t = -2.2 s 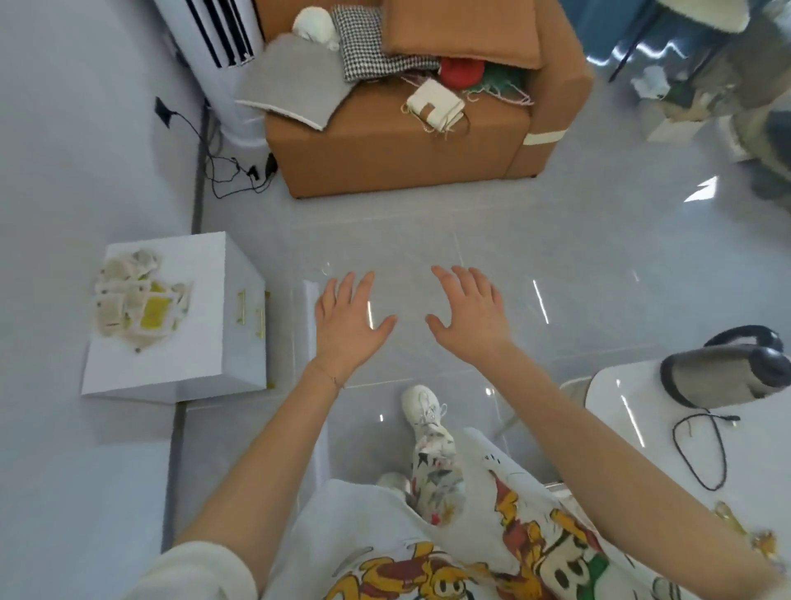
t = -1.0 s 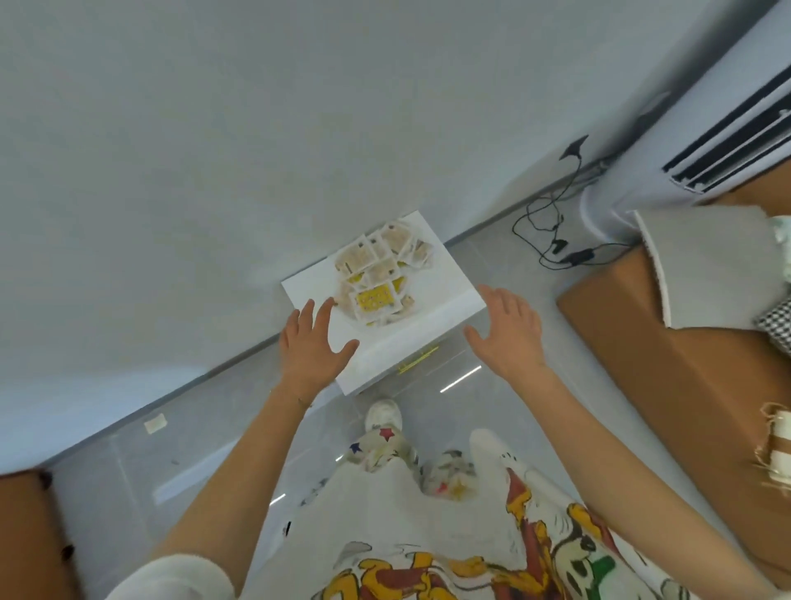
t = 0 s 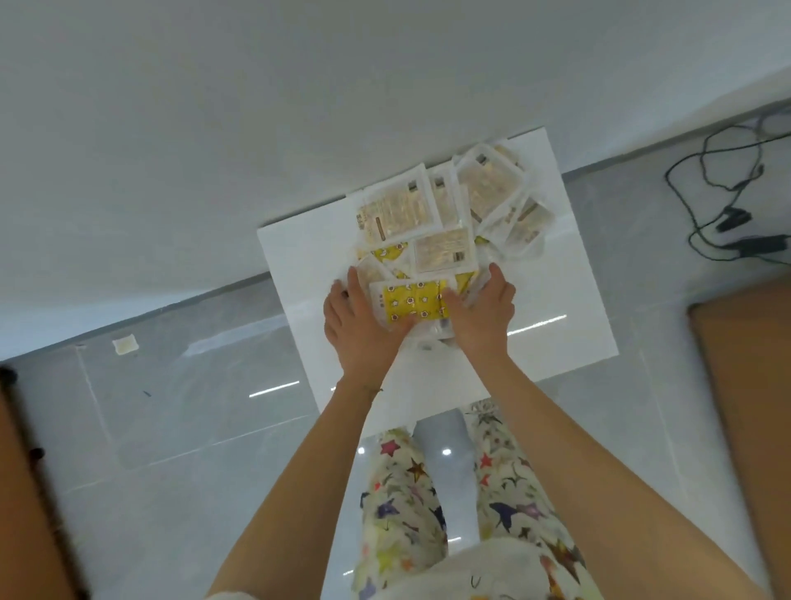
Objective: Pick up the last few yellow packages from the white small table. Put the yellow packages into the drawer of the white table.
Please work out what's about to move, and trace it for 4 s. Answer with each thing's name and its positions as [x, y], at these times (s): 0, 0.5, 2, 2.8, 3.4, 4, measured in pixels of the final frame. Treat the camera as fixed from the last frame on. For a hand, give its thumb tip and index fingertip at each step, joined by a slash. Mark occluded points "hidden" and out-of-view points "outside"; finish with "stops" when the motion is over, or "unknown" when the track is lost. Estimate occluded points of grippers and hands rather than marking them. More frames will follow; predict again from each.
stack of yellow and white packets: [412, 302] [345, 313] [266, 442] outside outside outside
fanned bunch of yellow and white packets: [462, 287] [426, 298] [414, 344] outside outside outside
left hand: [418, 313]/[349, 273] [347, 325]/[329, 314] [270, 459]/[206, 443] outside outside outside
right hand: [445, 290]/[490, 265] [444, 301]/[448, 306] [433, 343]/[432, 287] outside outside outside

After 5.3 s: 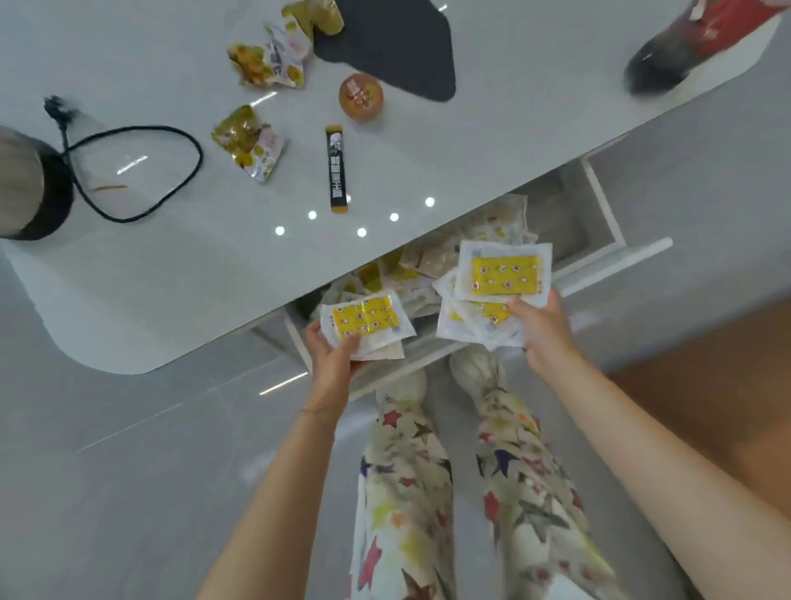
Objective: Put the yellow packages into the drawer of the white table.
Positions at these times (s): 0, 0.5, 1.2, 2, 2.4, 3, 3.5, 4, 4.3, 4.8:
stack of yellow and white packets: [366, 322] [366, 298] [371, 290] stops
fanned bunch of yellow and white packets: [497, 289] [444, 263] stops
left hand: [356, 334]/[330, 318] [363, 310]/[330, 303] [354, 392]/[275, 344] outside outside outside outside outside outside outside
right hand: [506, 297]/[517, 285] [451, 271]/[466, 253] [506, 290]/[480, 186] outside outside outside outside outside outside outside

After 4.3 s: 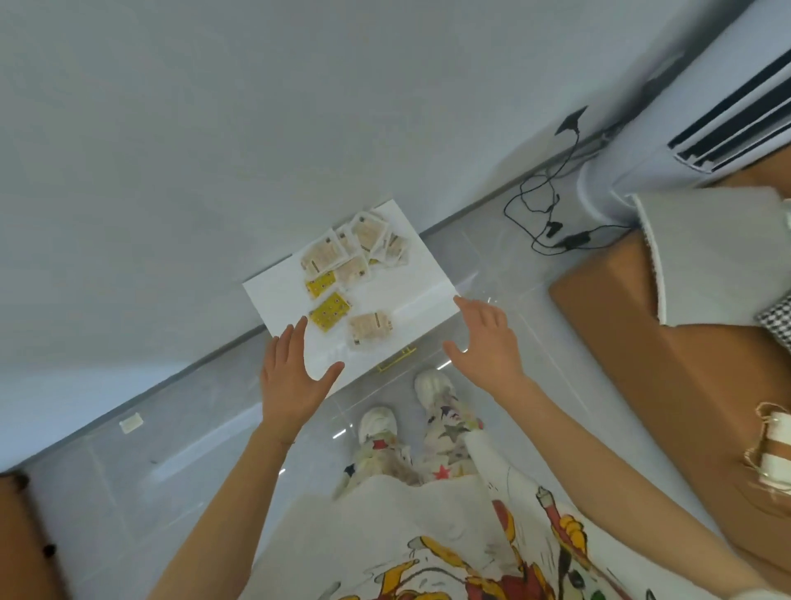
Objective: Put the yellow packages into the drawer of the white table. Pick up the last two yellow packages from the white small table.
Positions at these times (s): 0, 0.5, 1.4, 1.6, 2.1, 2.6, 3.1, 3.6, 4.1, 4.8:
small stack of yellow packets: [329, 310] [329, 310] [343, 326] [366, 330] [361, 331] [317, 328] [191, 534] outside outside outside
bunch of white and beige packets: [384, 242] [391, 245] [394, 272] [390, 272] [380, 256] [374, 277] [229, 419] outside outside outside
left hand: [341, 361]/[300, 320] [366, 312]/[316, 295] [361, 329]/[329, 338] [372, 334]/[342, 338] [361, 332]/[351, 335] [316, 326]/[304, 326] [184, 535]/[152, 555] outside outside outside
right hand: [444, 339]/[461, 296] [385, 252]/[407, 239] [394, 274]/[402, 266] [388, 271]/[398, 263] [376, 252]/[382, 246] [375, 273]/[377, 259] [216, 420]/[203, 379] outside outside outside

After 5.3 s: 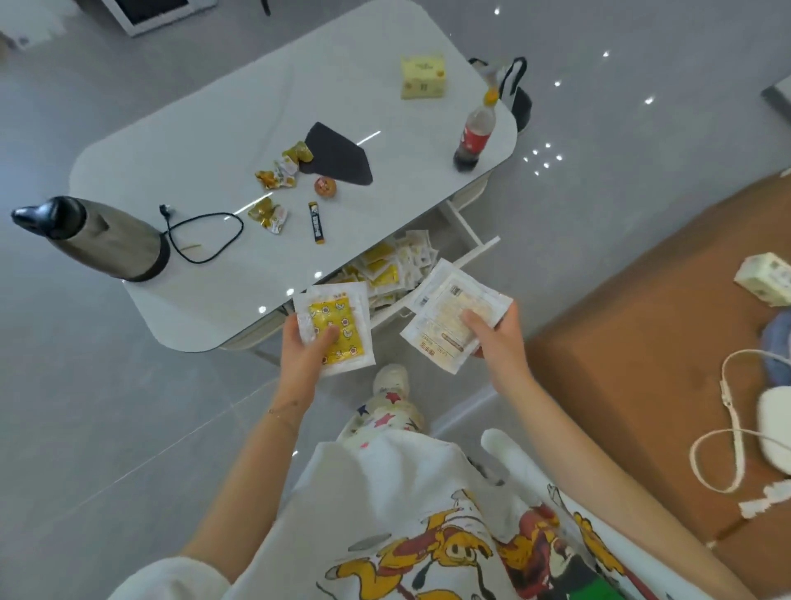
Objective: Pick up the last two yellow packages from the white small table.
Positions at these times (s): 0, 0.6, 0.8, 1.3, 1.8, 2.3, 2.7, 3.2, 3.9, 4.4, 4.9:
small stack of yellow packets: [335, 328] [350, 283] [353, 290] [360, 288] [360, 288] hidden hidden hidden hidden hidden hidden
bunch of white and beige packets: [454, 315] [434, 259] [433, 259] [429, 251] [439, 241] stops
left hand: [336, 327]/[318, 310] [350, 281]/[337, 278] [353, 285]/[331, 290] [362, 291]/[340, 285] [353, 275]/[322, 258] [308, 323]/[251, 316] [217, 475]/[141, 500] outside outside outside outside
right hand: [464, 313]/[483, 300] [433, 240]/[444, 237] [431, 247]/[435, 243] [417, 254]/[431, 236] [400, 229]/[383, 195] [337, 262]/[295, 231] [214, 418]/[149, 404] outside outside outside outside

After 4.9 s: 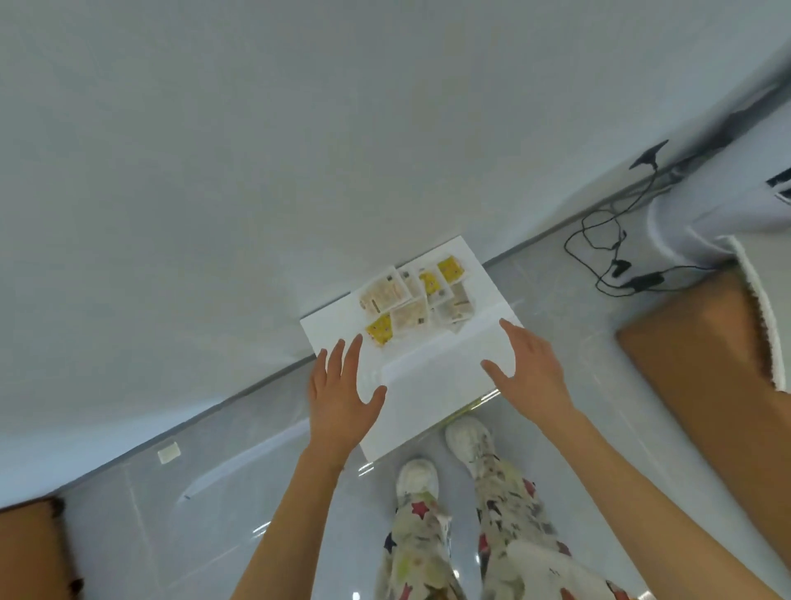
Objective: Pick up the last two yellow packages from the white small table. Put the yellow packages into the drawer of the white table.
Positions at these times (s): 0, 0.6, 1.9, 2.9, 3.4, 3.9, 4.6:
stack of yellow and white packets: [386, 296] [384, 294] [369, 321] outside outside outside outside
bunch of yellow and white packets: [450, 304] [443, 293] [446, 305] [264, 531] outside outside outside
left hand: [384, 382]/[354, 336] [418, 317]/[385, 282] [363, 319]/[362, 311] outside outside outside outside
right hand: [485, 359]/[506, 320] [432, 291]/[458, 272] [460, 306]/[460, 297] [270, 510]/[255, 486] outside outside outside

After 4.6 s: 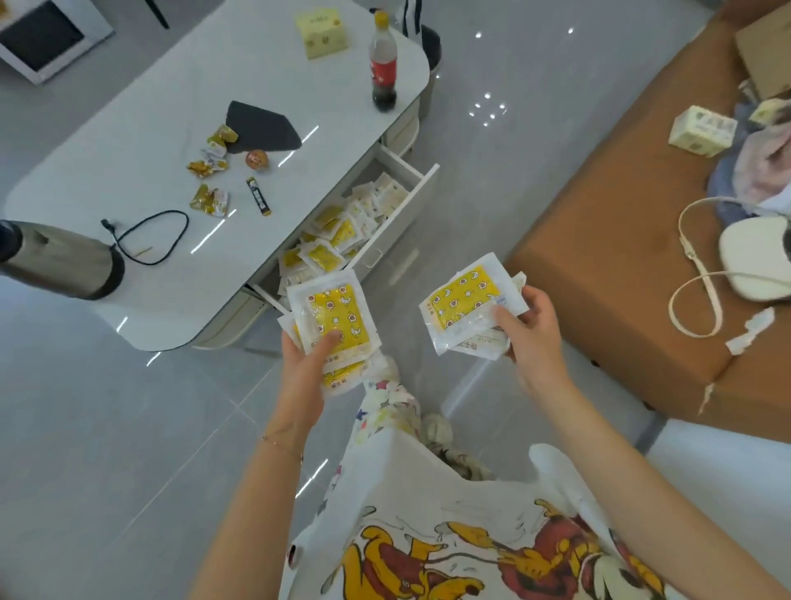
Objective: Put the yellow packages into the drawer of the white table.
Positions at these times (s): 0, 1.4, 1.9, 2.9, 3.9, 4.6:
stack of yellow and white packets: [334, 325] [291, 273] [259, 236] hidden hidden hidden
bunch of yellow and white packets: [472, 306] [319, 246] [293, 212] hidden hidden hidden
left hand: [338, 332]/[315, 313] [294, 273]/[263, 275] [284, 237]/[261, 234] [169, 360]/[106, 382] outside outside
right hand: [493, 309]/[506, 288] [331, 238]/[334, 228] [322, 206]/[307, 192] [177, 306]/[112, 301] outside outside

